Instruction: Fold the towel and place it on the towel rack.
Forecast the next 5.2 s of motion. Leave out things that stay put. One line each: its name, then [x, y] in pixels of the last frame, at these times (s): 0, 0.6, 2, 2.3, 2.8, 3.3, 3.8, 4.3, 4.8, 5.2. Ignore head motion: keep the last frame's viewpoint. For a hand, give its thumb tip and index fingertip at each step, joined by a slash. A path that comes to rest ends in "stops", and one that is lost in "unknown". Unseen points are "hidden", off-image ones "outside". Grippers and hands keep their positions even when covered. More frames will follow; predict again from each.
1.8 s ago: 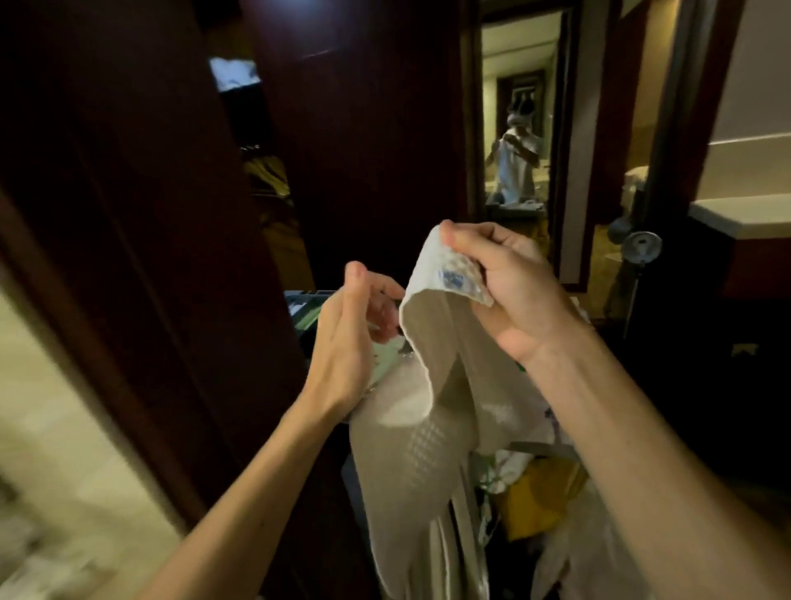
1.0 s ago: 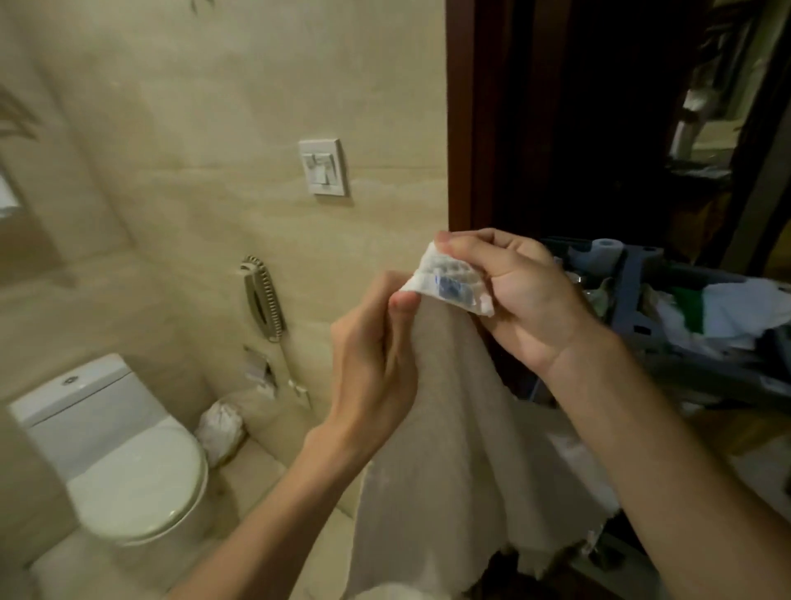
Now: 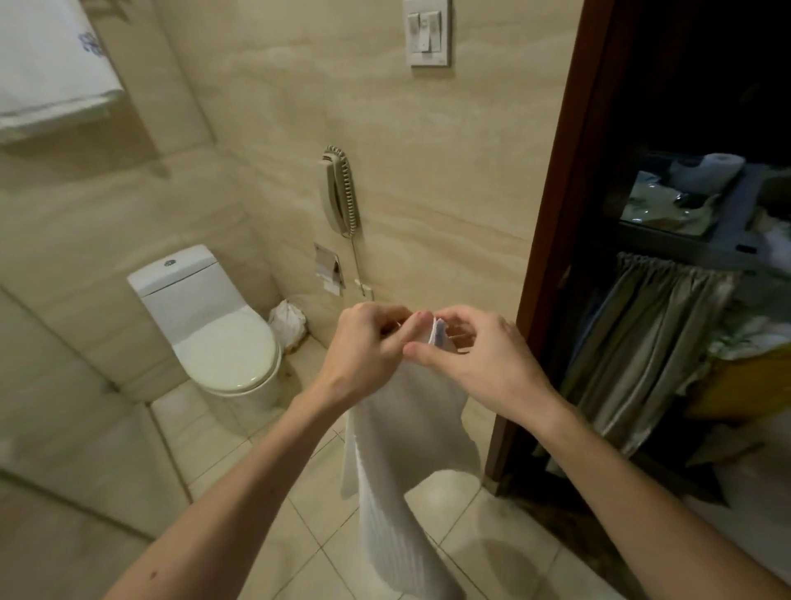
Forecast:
white textured towel: [408, 445] [425, 451] [446, 476] [436, 506] [427, 509] [429, 502] [443, 505] [449, 533] [433, 516] [416, 499]
left hand: [431, 308]/[426, 342] [446, 356]/[443, 367] [371, 437]/[361, 464] [368, 488]/[359, 491] [375, 454]/[383, 483] [428, 451]/[440, 476] [440, 451]/[444, 476] [457, 506]/[451, 468] [411, 466]/[431, 453] [388, 441]/[405, 432]
right hand: [404, 342]/[422, 314] [452, 328]/[459, 352] [582, 401]/[591, 427] [560, 423]/[576, 457] [498, 462]/[506, 496] [457, 472]/[443, 481] [453, 472]/[440, 486] [462, 473]/[447, 475] [455, 463]/[464, 458] [482, 479]/[489, 463]

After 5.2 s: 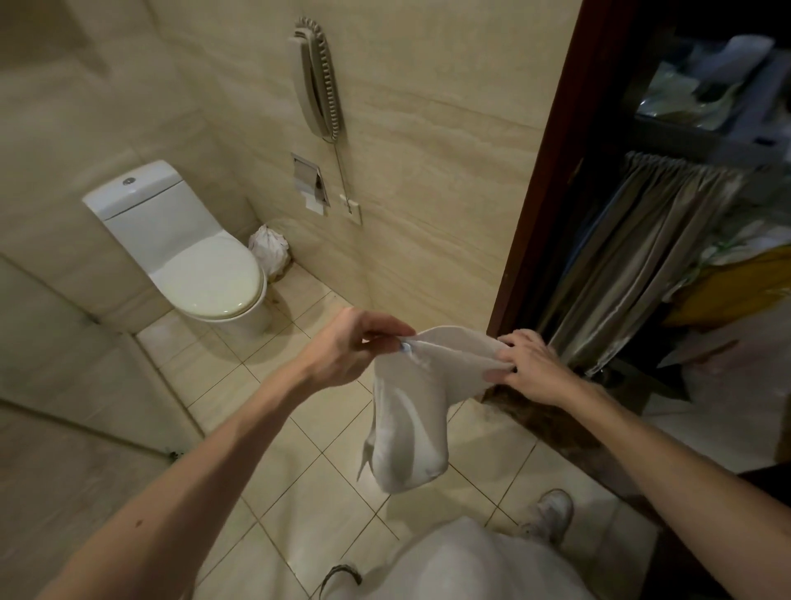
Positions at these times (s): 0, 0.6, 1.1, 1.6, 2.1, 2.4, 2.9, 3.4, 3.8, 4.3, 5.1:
white textured towel: [420, 396] [431, 386] [461, 403] [475, 409] [454, 363] [418, 353] [444, 403] [466, 387] [464, 398] [438, 383] [451, 386]
left hand: [392, 341]/[409, 332] [346, 338]/[358, 346] [384, 362]/[377, 358] [400, 330]/[395, 346] [436, 282]/[432, 294] [395, 259]/[400, 265] [357, 326]/[365, 338] [379, 370]/[435, 402] [399, 402]/[406, 399] [408, 337]/[423, 351] [397, 366]/[399, 341]
right hand: [483, 377]/[488, 363] [483, 350]/[500, 353] [487, 353]/[494, 361] [517, 326]/[504, 326] [512, 384]/[501, 362] [445, 390]/[456, 384] [461, 350]/[436, 365] [524, 311]/[483, 318] [529, 310]/[491, 317] [510, 378]/[484, 361] [539, 306]/[500, 325]

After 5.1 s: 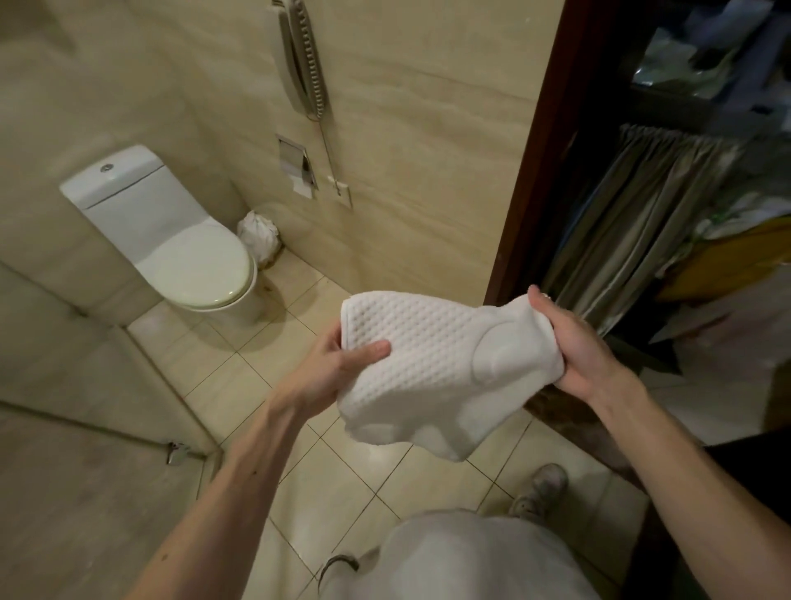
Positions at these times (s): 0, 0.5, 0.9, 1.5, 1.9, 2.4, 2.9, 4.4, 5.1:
white textured towel: [445, 369] [441, 382] [433, 383] [411, 296] [410, 300] [423, 280] [455, 299] [459, 361] [452, 363]
left hand: [389, 351]/[392, 325] [386, 357]/[387, 326] [370, 313]/[345, 305] [333, 228]/[328, 214] [350, 222]/[340, 213] [364, 216]/[356, 213] [326, 167]/[333, 184] [378, 343]/[407, 338] [374, 311]/[389, 315]
right hand: [534, 285]/[494, 306] [510, 323]/[478, 332] [477, 326]/[502, 285] [467, 269]/[482, 212] [478, 245]/[499, 225] [497, 253]/[521, 241] [501, 288]/[495, 253] [546, 281]/[511, 279] [518, 325]/[494, 322]

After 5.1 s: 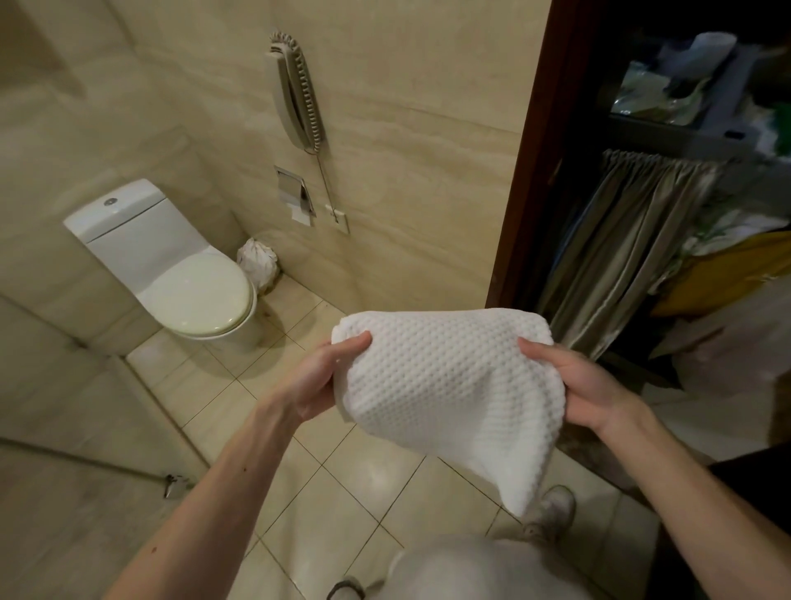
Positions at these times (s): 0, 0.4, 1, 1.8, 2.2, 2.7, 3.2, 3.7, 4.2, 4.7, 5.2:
white textured towel: [451, 387] [465, 421] [426, 326] [375, 381] [308, 411] [251, 330] [147, 220] [16, 99] outside outside outside
left hand: [373, 339]/[388, 341] [376, 375]/[385, 369] [324, 266]/[338, 258] [285, 331]/[276, 325] [199, 370]/[215, 358] [138, 319]/[198, 333] [102, 220]/[94, 204] outside outside outside outside
right hand: [513, 348]/[491, 345] [509, 377]/[495, 365] [535, 263]/[539, 240] [494, 324]/[446, 341] [356, 374]/[348, 358] [291, 296]/[283, 295] [190, 191]/[188, 204] [81, 109]/[105, 83] outside outside outside

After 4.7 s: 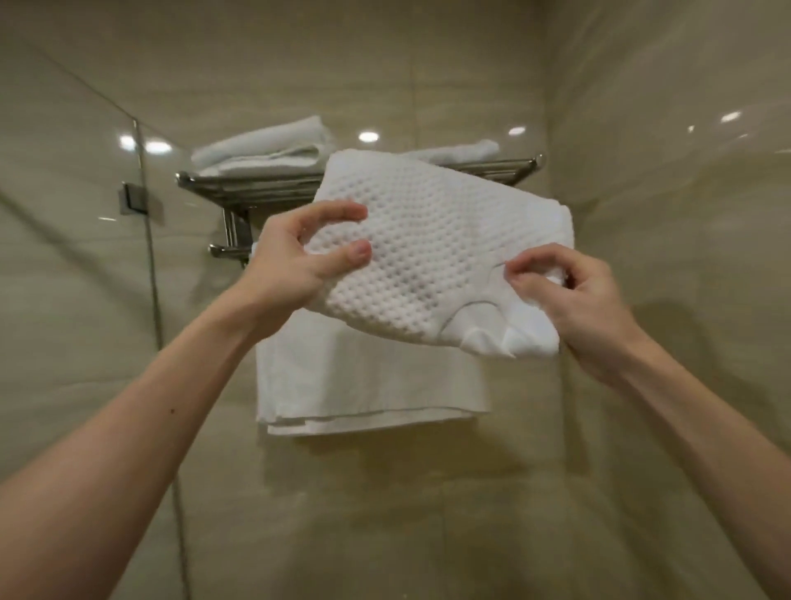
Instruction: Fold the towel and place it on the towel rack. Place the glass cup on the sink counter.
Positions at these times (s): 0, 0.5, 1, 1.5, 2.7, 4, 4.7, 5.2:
white textured towel: [433, 254] [422, 114] [417, 136] [424, 140] hidden hidden hidden hidden
left hand: [372, 250]/[368, 218] [373, 106]/[367, 85] [380, 134]/[385, 138] [377, 115]/[374, 140] outside unknown
right hand: [507, 279]/[508, 270] [474, 115]/[476, 94] [470, 95]/[476, 108] [479, 95]/[490, 111] outside unknown

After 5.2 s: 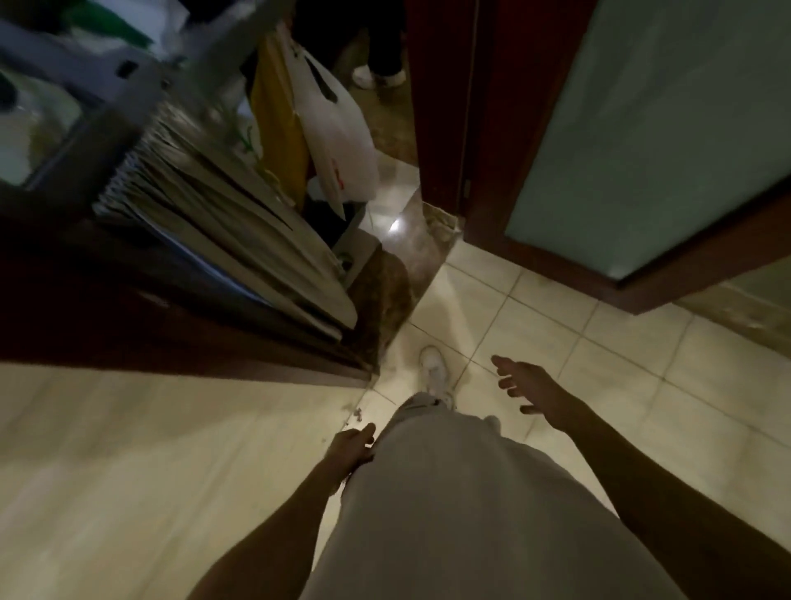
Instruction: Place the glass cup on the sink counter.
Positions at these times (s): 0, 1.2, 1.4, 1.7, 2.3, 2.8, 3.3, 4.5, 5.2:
clear glass cup: hidden hidden hidden hidden outside outside outside [193, 56] [472, 224]
clear glass cup: hidden hidden hidden outside outside outside outside [154, 141] [395, 278]
left hand: [375, 429]/[376, 448] [50, 57]/[55, 76] outside/[4, 105] outside outside outside outside [178, 37]/[144, 124] [474, 253]/[460, 280]
right hand: [492, 359]/[496, 379] [209, 105]/[208, 106] [139, 104]/[128, 103] outside outside outside outside [55, 56]/[95, 124] [429, 254]/[418, 301]

